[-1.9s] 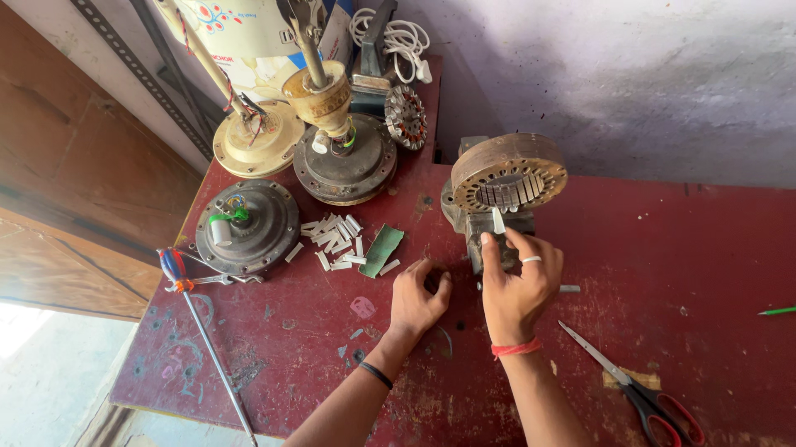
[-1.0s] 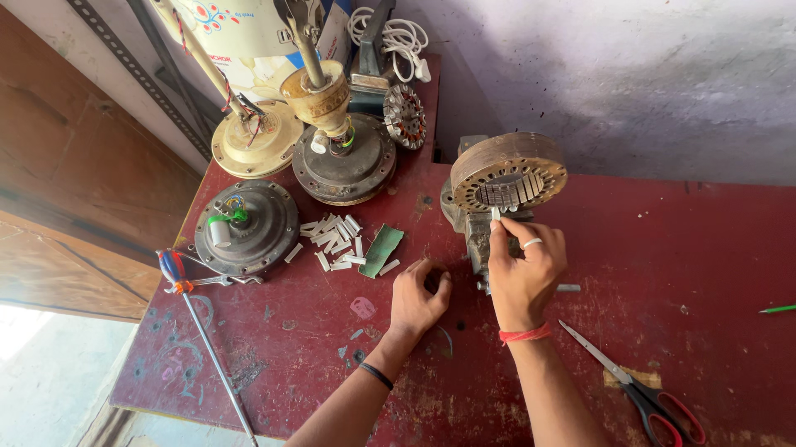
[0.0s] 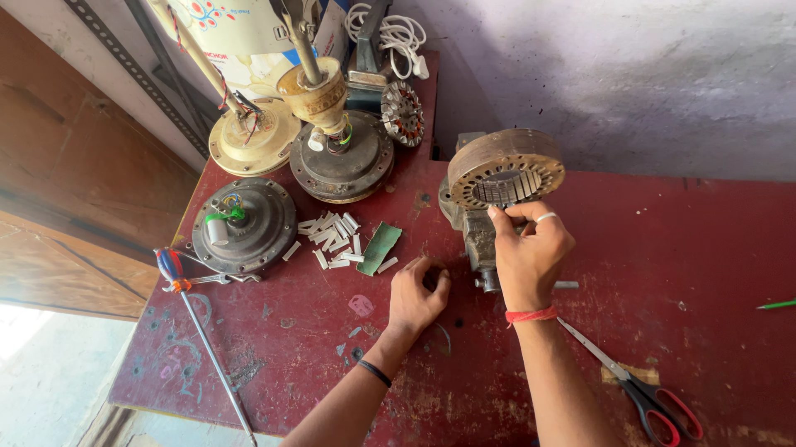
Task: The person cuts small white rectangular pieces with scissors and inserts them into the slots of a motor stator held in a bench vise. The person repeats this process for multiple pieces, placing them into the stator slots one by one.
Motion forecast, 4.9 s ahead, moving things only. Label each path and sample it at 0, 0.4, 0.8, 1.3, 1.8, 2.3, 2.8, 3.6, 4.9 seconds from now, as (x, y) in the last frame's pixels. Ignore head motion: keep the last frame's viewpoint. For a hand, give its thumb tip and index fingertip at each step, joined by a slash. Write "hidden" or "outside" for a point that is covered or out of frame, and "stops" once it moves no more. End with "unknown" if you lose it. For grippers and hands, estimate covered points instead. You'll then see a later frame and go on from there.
scissors with red and black handles: (631, 384) (631, 384) (631, 384) (631, 384) (631, 384) (631, 384) (631, 384) (631, 384) (613, 375)
left hand: (444, 276)/(439, 270) (448, 229)/(425, 176) (482, 206)/(471, 148) (480, 209)/(479, 156) (488, 214)/(480, 157) (490, 208)/(479, 165) (494, 214)/(480, 167) (496, 214)/(480, 171) (388, 282)/(380, 260)
right hand: (492, 210)/(508, 216) (546, 208)/(582, 165) (512, 202)/(523, 153) (500, 209)/(504, 172) (498, 211)/(500, 173) (499, 211)/(499, 177) (504, 211)/(507, 170) (508, 209)/(508, 177) (572, 349)/(571, 338)

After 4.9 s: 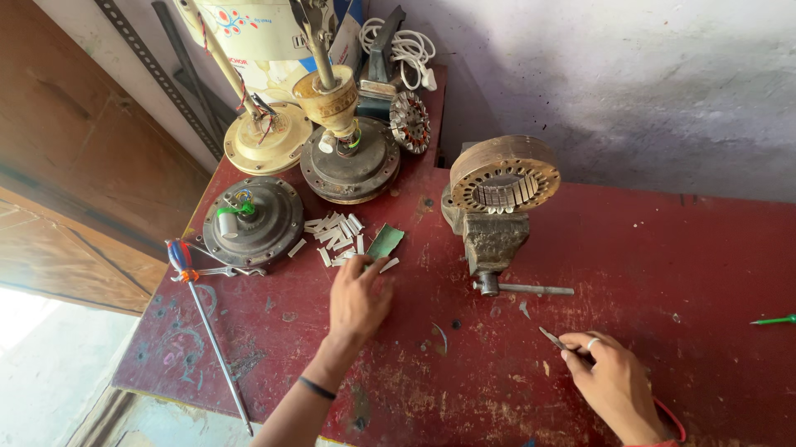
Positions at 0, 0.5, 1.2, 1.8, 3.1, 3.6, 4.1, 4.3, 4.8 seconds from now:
scissors with red and black handles: (603, 376) (599, 378) (511, 352) (503, 335) (505, 343) (502, 342) (507, 341) (510, 346) (511, 332)
small white rectangular insulation piece: (389, 264) (398, 265) (428, 304) (423, 303) (424, 305) (423, 305) (423, 302) stops
left hand: (388, 278)/(381, 256) (394, 268)/(395, 265) (420, 303)/(420, 297) (423, 298)/(415, 283) (434, 295)/(415, 282) (435, 299)/(416, 281) (437, 298)/(424, 283) (424, 287)/(423, 278) (436, 339)/(428, 299)
right hand: (566, 353)/(565, 343) (557, 353)/(560, 340) (459, 325)/(459, 317) (455, 320)/(445, 305) (458, 329)/(443, 314) (465, 332)/(445, 308) (455, 328)/(445, 317) (463, 319)/(460, 311) (464, 319)/(459, 308)

